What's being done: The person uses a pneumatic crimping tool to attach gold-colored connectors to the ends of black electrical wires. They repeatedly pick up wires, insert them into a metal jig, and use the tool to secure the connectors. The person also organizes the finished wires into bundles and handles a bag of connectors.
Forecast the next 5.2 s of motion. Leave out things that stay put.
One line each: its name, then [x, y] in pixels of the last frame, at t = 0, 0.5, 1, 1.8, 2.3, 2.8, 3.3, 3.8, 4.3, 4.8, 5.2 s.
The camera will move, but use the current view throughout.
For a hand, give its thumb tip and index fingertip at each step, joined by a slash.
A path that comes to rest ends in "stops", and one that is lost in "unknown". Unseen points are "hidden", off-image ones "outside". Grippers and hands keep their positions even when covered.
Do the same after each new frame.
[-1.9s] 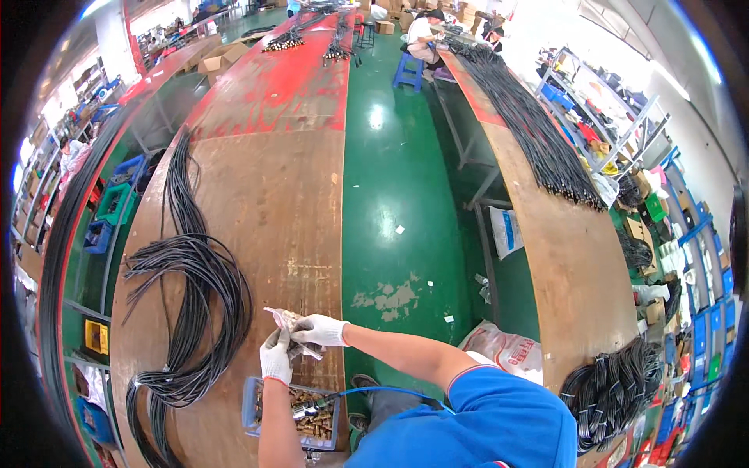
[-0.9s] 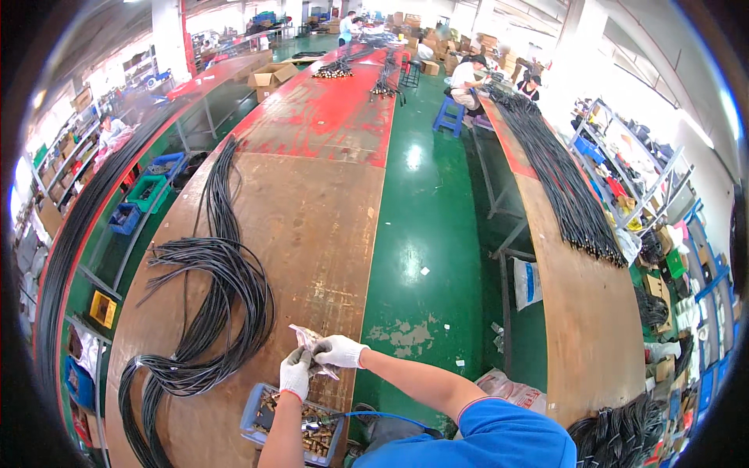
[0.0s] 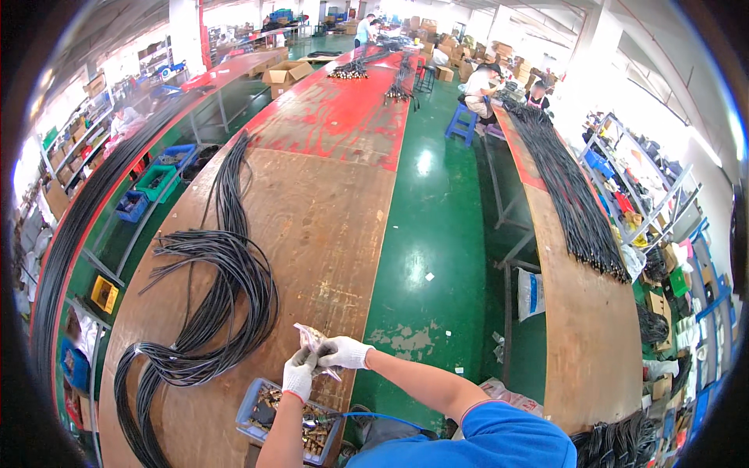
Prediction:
clear plastic connector bag: [314, 345] [313, 346] [313, 347] [315, 350] [311, 351] [310, 352] [309, 350] [314, 352] [334, 415] [343, 440] [327, 428]
left hand: [313, 352]/[315, 346] [312, 355]/[314, 347] [317, 358]/[316, 348] [319, 364]/[318, 368] [314, 365]/[321, 366] [307, 362]/[313, 361] [309, 359]/[317, 362] [302, 361]/[303, 357] [332, 414]/[333, 387] [327, 442]/[350, 427] [319, 435]/[333, 420]
right hand: [321, 363]/[319, 358] [320, 363]/[319, 358] [322, 364]/[321, 359] [326, 367]/[329, 365] [320, 364]/[325, 361] [322, 362]/[329, 350] [333, 367]/[321, 350] [326, 352]/[324, 348] [317, 404]/[319, 397] [283, 418]/[288, 420] [278, 417]/[284, 418]

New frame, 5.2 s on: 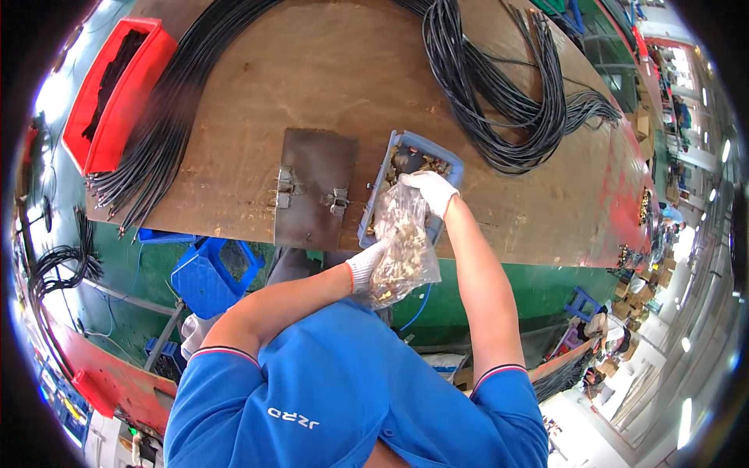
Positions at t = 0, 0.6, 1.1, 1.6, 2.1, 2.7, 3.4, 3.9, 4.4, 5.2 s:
clear plastic connector bag: [403, 243] [411, 233] [425, 232] [438, 222] [446, 221] [495, 253] [477, 333] [401, 302] [272, 279] [220, 241]
left hand: [394, 236]/[412, 249] [415, 220]/[433, 236] [433, 221]/[447, 236] [449, 235]/[454, 251] [461, 255]/[460, 276] [385, 237]/[398, 204] [433, 300]/[458, 267] [394, 331]/[403, 307] [262, 289]/[265, 276] [211, 245]/[216, 239]
right hand: [402, 178]/[398, 183] [412, 178]/[407, 177] [471, 224]/[463, 208] [494, 210]/[490, 194] [504, 206]/[503, 190] [529, 224]/[527, 206] [526, 355]/[537, 329] [383, 308]/[388, 289] [269, 279]/[258, 269] [248, 230]/[242, 235]

